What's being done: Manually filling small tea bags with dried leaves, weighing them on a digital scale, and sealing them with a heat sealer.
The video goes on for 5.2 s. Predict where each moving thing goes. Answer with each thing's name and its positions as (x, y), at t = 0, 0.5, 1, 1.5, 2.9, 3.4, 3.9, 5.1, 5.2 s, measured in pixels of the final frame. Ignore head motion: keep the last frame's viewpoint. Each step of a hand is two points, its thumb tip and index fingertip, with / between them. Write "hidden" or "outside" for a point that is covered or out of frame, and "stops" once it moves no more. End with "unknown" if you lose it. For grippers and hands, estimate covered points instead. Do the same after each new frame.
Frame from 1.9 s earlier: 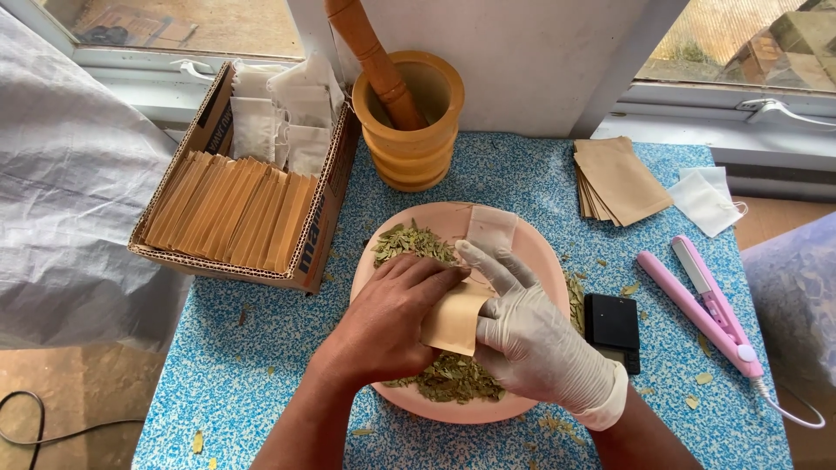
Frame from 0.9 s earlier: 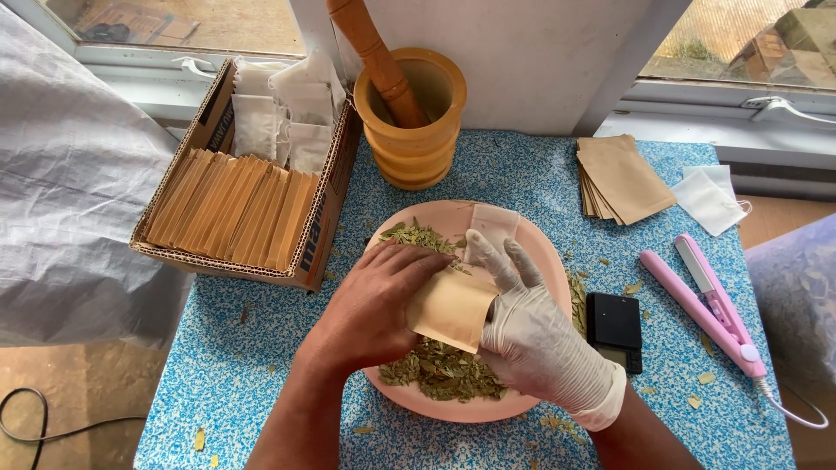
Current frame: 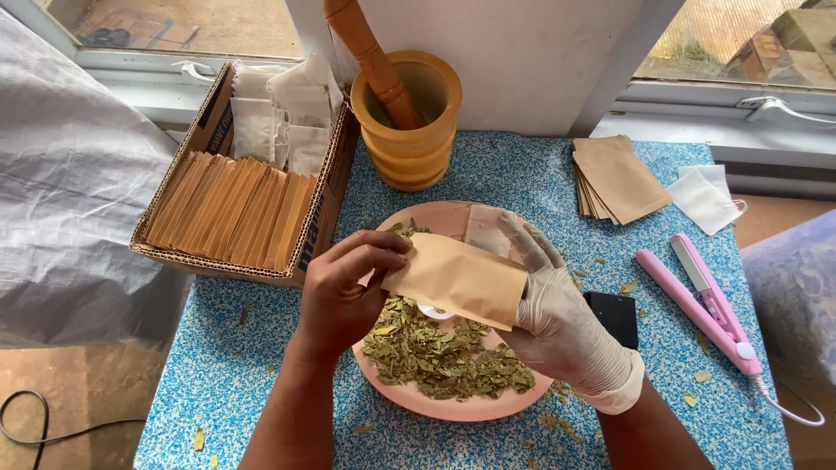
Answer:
brown kraft paper pouch: (456, 279) (462, 279) (459, 298) (447, 310) (424, 278) stops
filled white tea bag: (486, 231) (486, 231) (486, 231) (486, 231) (486, 231) (485, 234) (486, 243) (465, 261) (470, 265)
left hand: (399, 265)/(404, 268) (385, 274)/(394, 282) (435, 327)/(462, 249) (425, 335)/(458, 263) (411, 314)/(431, 238) (413, 311)/(430, 238) (414, 312)/(431, 238) (415, 317)/(430, 239) (414, 319)/(427, 236)
right hand: (483, 304)/(463, 281) (484, 301)/(473, 267) (495, 308)/(479, 308) (487, 303)/(499, 333) (499, 213)/(504, 195) (515, 216)/(506, 195) (522, 220)/(506, 212) (506, 246)/(494, 233) (514, 240)/(504, 233)

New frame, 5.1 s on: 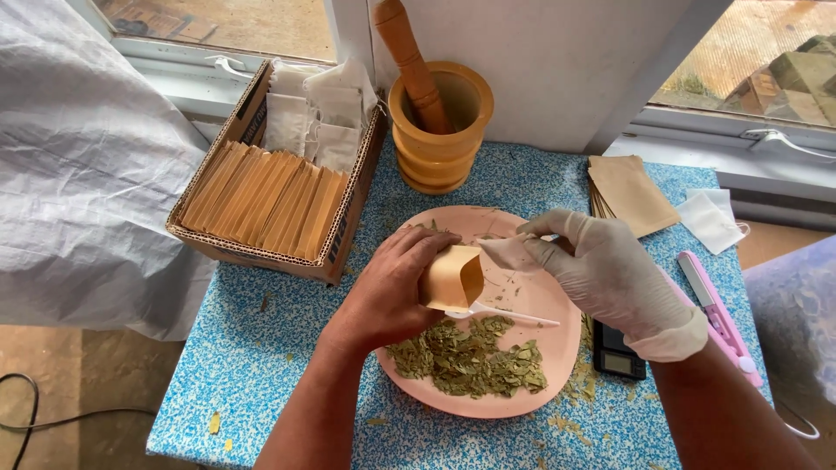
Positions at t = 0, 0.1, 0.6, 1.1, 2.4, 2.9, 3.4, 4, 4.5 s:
brown kraft paper pouch: (448, 277) (447, 273) (481, 322) (485, 324) (459, 271) stops
filled white tea bag: (512, 252) (517, 255) (521, 253) (524, 257) (551, 270) (530, 275) (528, 273) (519, 272) (510, 273)
left hand: (440, 311)/(460, 238) (438, 313)/(457, 234) (464, 351)/(504, 285) (464, 354)/(507, 282) (472, 313)/(463, 228) (463, 317)/(464, 231) (460, 316)/(463, 228) (463, 314)/(462, 228) (462, 310)/(461, 230)
right hand: (532, 248)/(520, 235) (541, 243)/(531, 236) (533, 243)/(530, 240) (524, 241)/(522, 240) (590, 250)/(582, 250) (566, 253)/(561, 250) (565, 250)/(559, 250) (546, 253)/(547, 252) (521, 260)/(528, 243)

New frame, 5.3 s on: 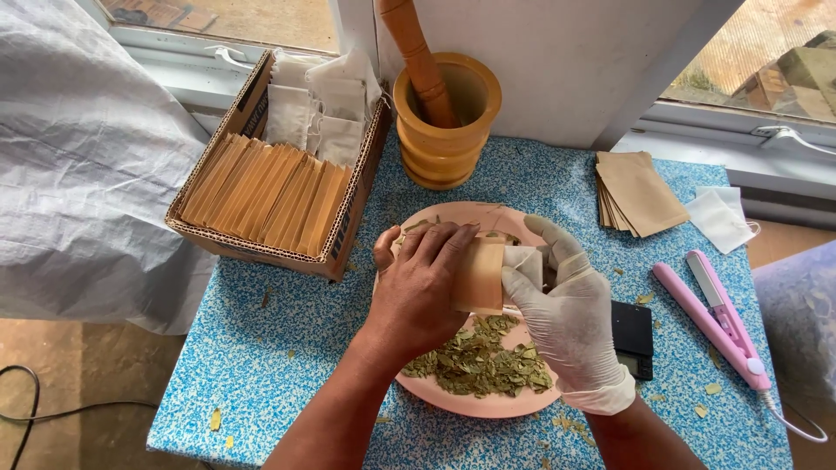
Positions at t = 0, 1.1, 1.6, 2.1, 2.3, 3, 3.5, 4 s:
brown kraft paper pouch: (474, 274) (474, 273) (476, 274) (479, 279) (481, 282) (473, 296) (480, 314) (481, 325)
left hand: (460, 302)/(475, 231) (457, 301)/(473, 230) (467, 304)/(474, 230) (467, 309)/(482, 236) (465, 309)/(484, 236) (480, 324)/(507, 253) (471, 349)/(514, 272) (464, 358)/(519, 287)
right hand: (505, 271)/(527, 222) (495, 273)/(508, 236) (506, 276)/(508, 236) (504, 279)/(501, 240) (506, 294)/(495, 246) (502, 313)/(495, 302) (490, 326)/(498, 320) (490, 340)/(496, 341)

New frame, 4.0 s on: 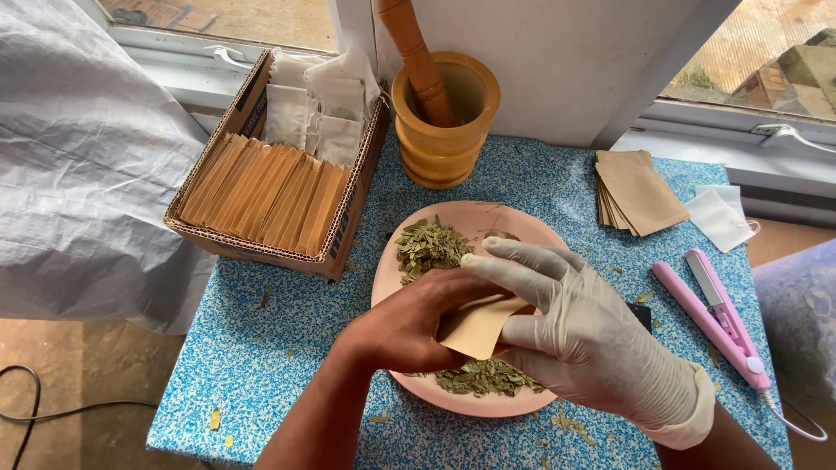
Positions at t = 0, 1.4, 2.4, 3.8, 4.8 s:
brown kraft paper pouch: (479, 325) (482, 326) (491, 261) (516, 253) (550, 272)
pink heat sealer: (715, 320) (715, 320) (715, 320) (715, 320) (707, 286)
left hand: (462, 358)/(518, 287) (461, 361)/(511, 277) (507, 316)/(465, 206) (501, 238)/(500, 234) (534, 255)/(539, 252)
right hand: (489, 341)/(494, 341) (502, 344)/(506, 330) (508, 282)/(521, 235) (677, 271)/(700, 243) (675, 303)/(688, 243)

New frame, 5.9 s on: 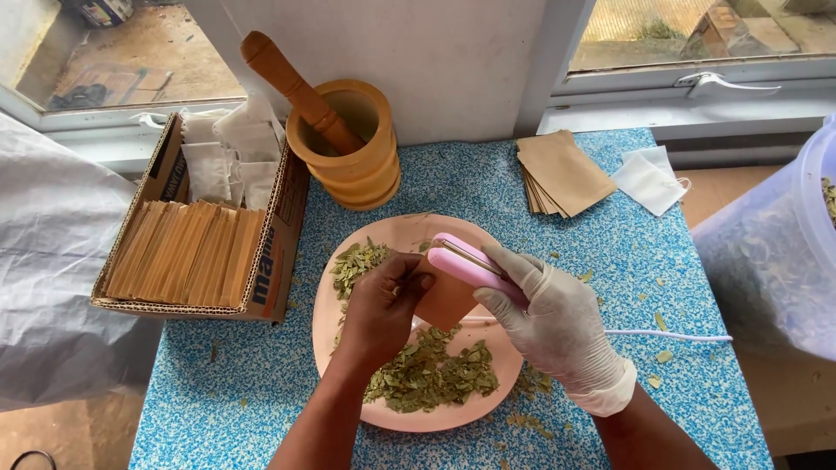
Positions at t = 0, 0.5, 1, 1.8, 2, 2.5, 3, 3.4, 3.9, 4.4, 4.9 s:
brown kraft paper pouch: (447, 290) (446, 291) (447, 291) (447, 294) (447, 293) (447, 292) (447, 291) (448, 288) (464, 263) (472, 253) (470, 258)
pink heat sealer: (485, 273) (483, 274) (484, 275) (483, 276) (483, 275) (483, 275) (483, 275) (484, 277) (519, 256) (529, 244) (525, 247)
left hand: (426, 276)/(433, 267) (425, 276)/(433, 266) (426, 277)/(436, 268) (426, 277)/(436, 266) (427, 277)/(436, 267) (426, 276)/(436, 267) (426, 277)/(436, 268) (427, 277)/(435, 267) (393, 268)/(390, 251) (368, 261)/(369, 250) (375, 270)/(375, 255)
right hand: (485, 290)/(489, 241) (485, 291)/(491, 244) (486, 291)/(492, 246) (486, 293)/(492, 244) (485, 291)/(493, 244) (484, 292)/(492, 245) (485, 292)/(491, 245) (486, 291)/(491, 249) (513, 269)/(525, 228) (519, 254)/(533, 221) (520, 265)/(527, 223)

